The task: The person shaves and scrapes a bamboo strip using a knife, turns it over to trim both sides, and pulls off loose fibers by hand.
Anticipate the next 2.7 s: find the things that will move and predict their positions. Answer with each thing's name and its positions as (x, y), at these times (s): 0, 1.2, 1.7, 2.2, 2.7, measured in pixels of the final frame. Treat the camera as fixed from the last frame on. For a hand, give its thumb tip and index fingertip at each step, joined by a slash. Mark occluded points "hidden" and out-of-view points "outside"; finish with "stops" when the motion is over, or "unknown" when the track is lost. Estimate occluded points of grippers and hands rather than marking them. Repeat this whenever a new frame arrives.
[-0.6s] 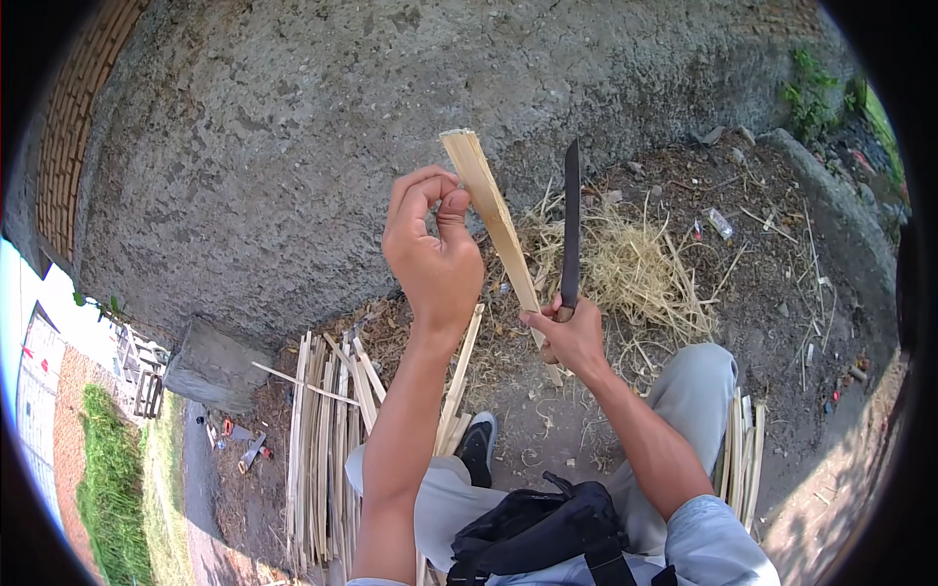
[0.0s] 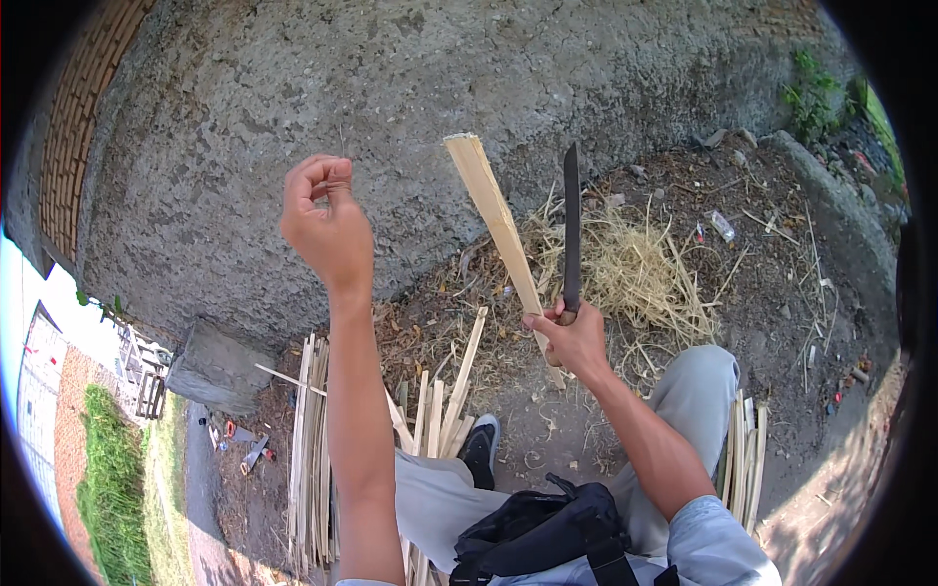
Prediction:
long bamboo strip with green outer side: (509, 249) (407, 314) (403, 317) (388, 336) (347, 383)
dark-bladed knife with wooden handle: (572, 237) (518, 304) (573, 304) (561, 320) (563, 406)
left hand: (336, 160)/(339, 162) (499, 363)/(492, 319) (466, 343)/(449, 325) (420, 332)/(410, 336) (308, 365)/(324, 366)
right hand: (529, 316)/(557, 312) (498, 364)/(521, 345) (545, 327)/(559, 336) (555, 347)/(571, 355) (578, 415)/(589, 405)

